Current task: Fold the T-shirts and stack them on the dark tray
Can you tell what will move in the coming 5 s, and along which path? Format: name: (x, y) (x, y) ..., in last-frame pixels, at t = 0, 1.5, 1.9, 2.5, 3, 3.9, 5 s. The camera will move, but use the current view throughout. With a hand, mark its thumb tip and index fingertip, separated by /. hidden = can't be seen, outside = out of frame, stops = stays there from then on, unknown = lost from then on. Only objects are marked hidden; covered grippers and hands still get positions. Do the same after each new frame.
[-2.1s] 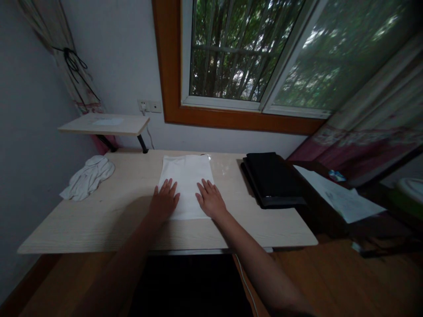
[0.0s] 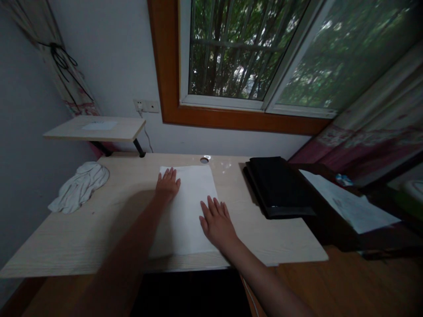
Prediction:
left hand: (178, 180)/(177, 170) (156, 187)/(157, 178) (151, 188)/(155, 179) (152, 188)/(157, 180) (154, 188)/(160, 182) (155, 187)/(159, 180) (157, 192)/(154, 181)
right hand: (202, 216)/(201, 201) (211, 189)/(210, 180) (213, 192)/(211, 184) (215, 193)/(211, 184) (215, 192)/(211, 185) (215, 192)/(211, 185) (217, 192)/(215, 184)

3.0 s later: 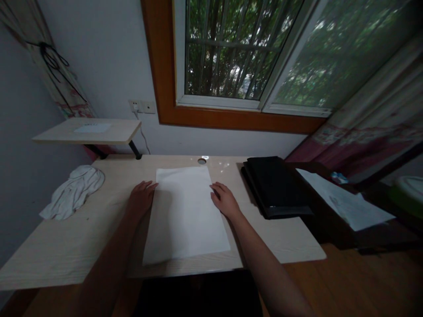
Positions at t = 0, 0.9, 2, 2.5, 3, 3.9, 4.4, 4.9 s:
plain white folded T-shirt: (184, 210) (184, 210) (184, 208) (185, 209) (186, 210) (184, 164) (185, 205) (185, 207)
left hand: (152, 191)/(157, 184) (152, 190)/(156, 182) (154, 194)/(151, 183) (161, 197)/(152, 186) unknown
right hand: (213, 193)/(209, 186) (214, 193)/(209, 186) (215, 193)/(213, 185) (209, 196)/(212, 183) (210, 200)/(207, 188) (218, 177)/(214, 176) (219, 211)/(214, 206) (207, 196)/(213, 182)

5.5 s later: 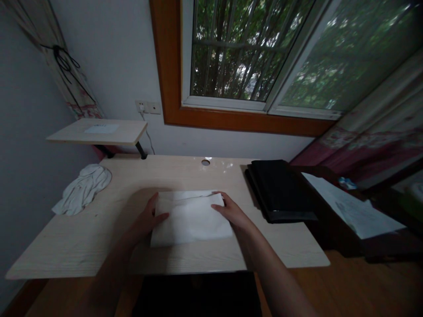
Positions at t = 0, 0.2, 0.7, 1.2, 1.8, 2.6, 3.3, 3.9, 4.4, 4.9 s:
plain white folded T-shirt: (190, 217) (190, 215) (190, 211) (190, 209) (189, 207) (190, 208) (189, 207) (189, 207) (189, 207) (196, 208)
left hand: (167, 213)/(157, 194) (167, 207)/(155, 189) (166, 204)/(155, 189) (166, 200)/(157, 188) (162, 197)/(163, 184) (176, 199)/(176, 188) (183, 216)/(187, 203) (167, 234)/(173, 214) (157, 231)/(169, 221) (154, 221)/(161, 211)
right hand: (213, 206)/(214, 194) (215, 199)/(218, 187) (215, 195)/(217, 185) (216, 194)/(217, 186) (219, 191)/(219, 181) (206, 199)/(206, 186) (191, 221)/(190, 203) (216, 231)/(211, 211) (223, 229)/(217, 223) (233, 213)/(230, 208)

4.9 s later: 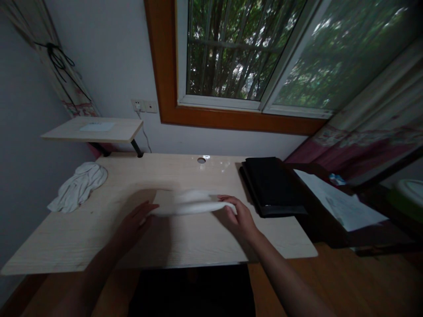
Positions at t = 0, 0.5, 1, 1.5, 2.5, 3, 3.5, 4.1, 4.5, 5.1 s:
plain white folded T-shirt: (190, 203) (188, 212) (185, 208) (186, 209) (184, 198) stops
left hand: (150, 217)/(156, 207) (154, 193)/(154, 187) (173, 196)/(177, 184) (175, 203)/(176, 189) (167, 218)/(174, 210) (160, 217)/(165, 213) (160, 221)/(164, 220) (155, 226)/(155, 228) (175, 196)/(179, 187) (171, 192)/(169, 180)
right hand: (226, 207)/(223, 203) (219, 185)/(219, 180) (198, 189)/(194, 179) (201, 199)/(203, 186) (204, 214)/(199, 205) (201, 217)/(201, 211) (203, 212)/(201, 210) (206, 222)/(206, 219) (190, 192)/(188, 183) (192, 191)/(197, 180)

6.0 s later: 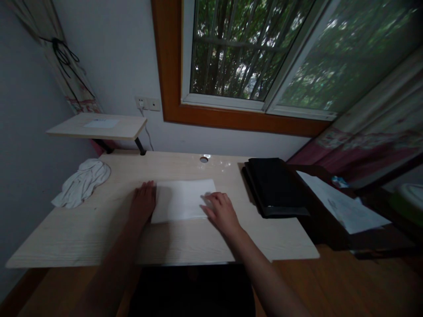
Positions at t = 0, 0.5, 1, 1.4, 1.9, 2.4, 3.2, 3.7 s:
plain white folded T-shirt: (186, 200) (188, 200) (201, 201) (202, 200) (201, 199) (192, 201) (189, 206) (185, 217)
left hand: (152, 194)/(154, 183) (150, 194)/(153, 184) (151, 194)/(154, 185) (154, 194)/(157, 186) (171, 207)/(183, 202) (171, 207)/(177, 207) (174, 193)/(166, 184) (178, 192)/(171, 183)
right hand: (204, 208)/(204, 197) (201, 217)/(199, 213) (227, 199)/(221, 198) (225, 197)/(224, 192) (222, 198)/(219, 190) (209, 193)/(204, 186) (203, 201)/(202, 193) (200, 209)/(199, 196)

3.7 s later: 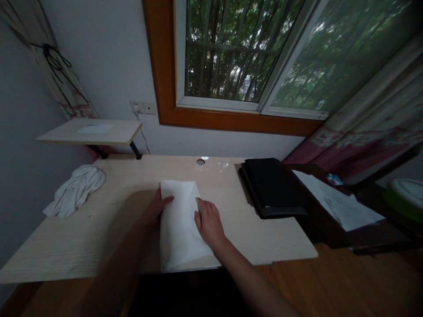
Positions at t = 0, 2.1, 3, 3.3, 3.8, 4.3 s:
plain white folded T-shirt: (182, 221) (269, 179) (273, 179) stops
left hand: (174, 196)/(168, 187) (163, 192)/(165, 183) (167, 195)/(169, 186) stops
right hand: (198, 213)/(196, 199) (268, 159)/(265, 155) unknown

